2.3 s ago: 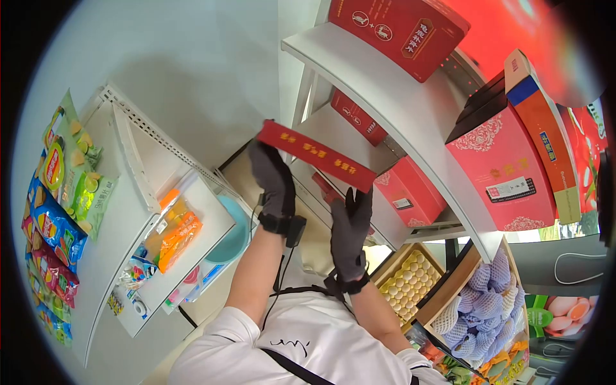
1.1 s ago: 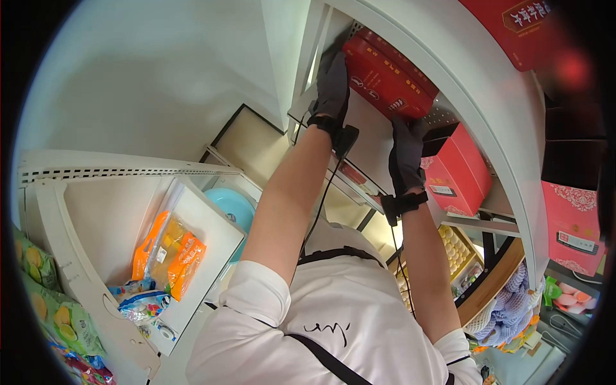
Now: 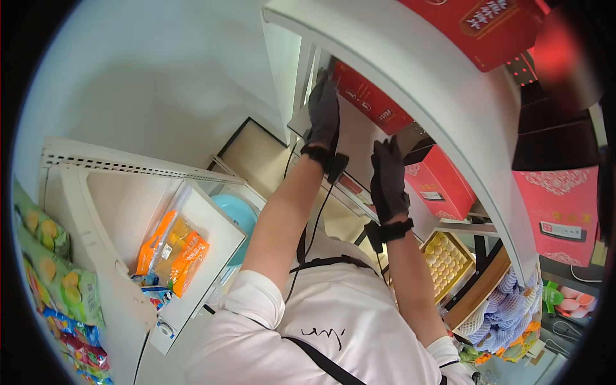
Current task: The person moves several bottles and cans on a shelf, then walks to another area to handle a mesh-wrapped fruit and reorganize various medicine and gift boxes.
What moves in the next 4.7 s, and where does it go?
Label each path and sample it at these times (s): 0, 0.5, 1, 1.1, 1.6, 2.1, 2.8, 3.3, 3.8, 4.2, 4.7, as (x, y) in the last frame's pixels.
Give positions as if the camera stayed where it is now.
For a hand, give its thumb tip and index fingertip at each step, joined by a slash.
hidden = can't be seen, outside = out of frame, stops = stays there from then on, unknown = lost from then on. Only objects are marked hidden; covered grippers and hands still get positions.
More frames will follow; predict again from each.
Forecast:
flat red gift tin with gold lettering: (470, 24) (470, 24) (470, 24) (470, 24) outside hidden (315, 293) (359, 159) (364, 119) (366, 106) (366, 106)
left hand: (329, 81)/(329, 72) (165, 77)/(165, 11) unknown
right hand: (375, 149)/(382, 136) (384, 310)/(363, 224) unknown

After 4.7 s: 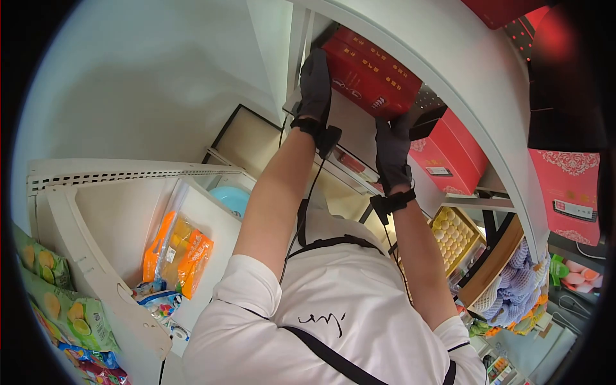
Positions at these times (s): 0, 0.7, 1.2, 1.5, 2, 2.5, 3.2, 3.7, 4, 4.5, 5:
flat red gift tin with gold lettering: (501, 10) (501, 10) (501, 10) (501, 10) (501, 10) (501, 10) hidden hidden hidden (347, 215) (362, 115)
left hand: (319, 50)/(328, 52) (318, 50)/(323, 53) (318, 56)/(328, 53) (313, 61)/(317, 60) unknown
right hand: (378, 117)/(399, 98) (389, 111)/(394, 100) (383, 114)/(391, 104) (377, 133)/(388, 122) (449, 299)/(408, 259) unknown

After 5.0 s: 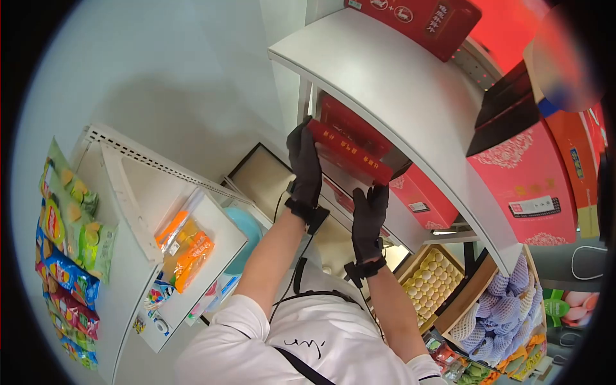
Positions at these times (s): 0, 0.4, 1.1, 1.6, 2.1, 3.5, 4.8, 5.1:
flat red gift tin with gold lettering: (348, 153) (351, 141) stops
flat red gift tin with gold lettering: (416, 19) (416, 19) (416, 19) (416, 19) (416, 19) (416, 19) outside outside
left hand: (303, 131)/(305, 123) (313, 115)/(315, 110) (310, 105)/(316, 104) (310, 105)/(314, 103) (310, 108)/(314, 109) (242, 119)/(248, 106) outside outside
right hand: (357, 191)/(382, 174) (354, 174)/(375, 159) (354, 170)/(368, 159) (355, 167)/(369, 155) (365, 158)/(368, 157) (355, 247)/(347, 215) (462, 4)/(484, 11) (455, 10)/(493, 11)

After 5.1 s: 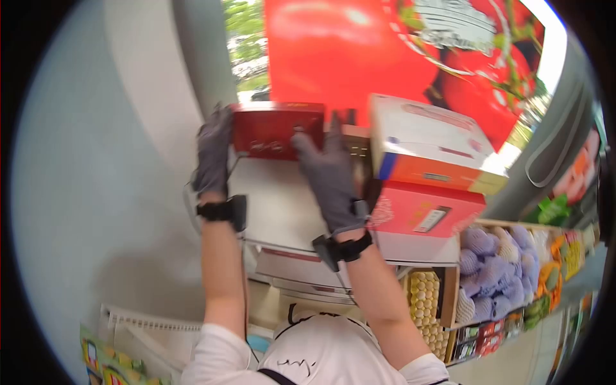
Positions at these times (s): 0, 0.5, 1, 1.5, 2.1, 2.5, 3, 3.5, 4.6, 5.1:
flat red gift tin with gold lettering: (277, 131) (280, 132) (275, 141) (246, 203) (305, 320) (297, 325) (296, 281) (294, 260) (291, 255) (290, 253)
left hand: (233, 120)/(225, 106) (224, 109)/(230, 108) (207, 118)/(216, 122) (163, 238)/(165, 208) outside/(222, 347) (244, 372)/(237, 340) (253, 295)/(252, 285) (251, 257)/(250, 252) (247, 250)/(254, 245) (247, 249)/(256, 246)
right hand: (300, 141)/(326, 112) (292, 133)/(319, 121) (285, 153)/(313, 123) (320, 282)/(369, 198) (373, 357)/(414, 304) (356, 355)/(382, 309) (330, 304)/(347, 273) (308, 283)/(324, 259) (312, 269)/(315, 259) (310, 268)/(319, 244)

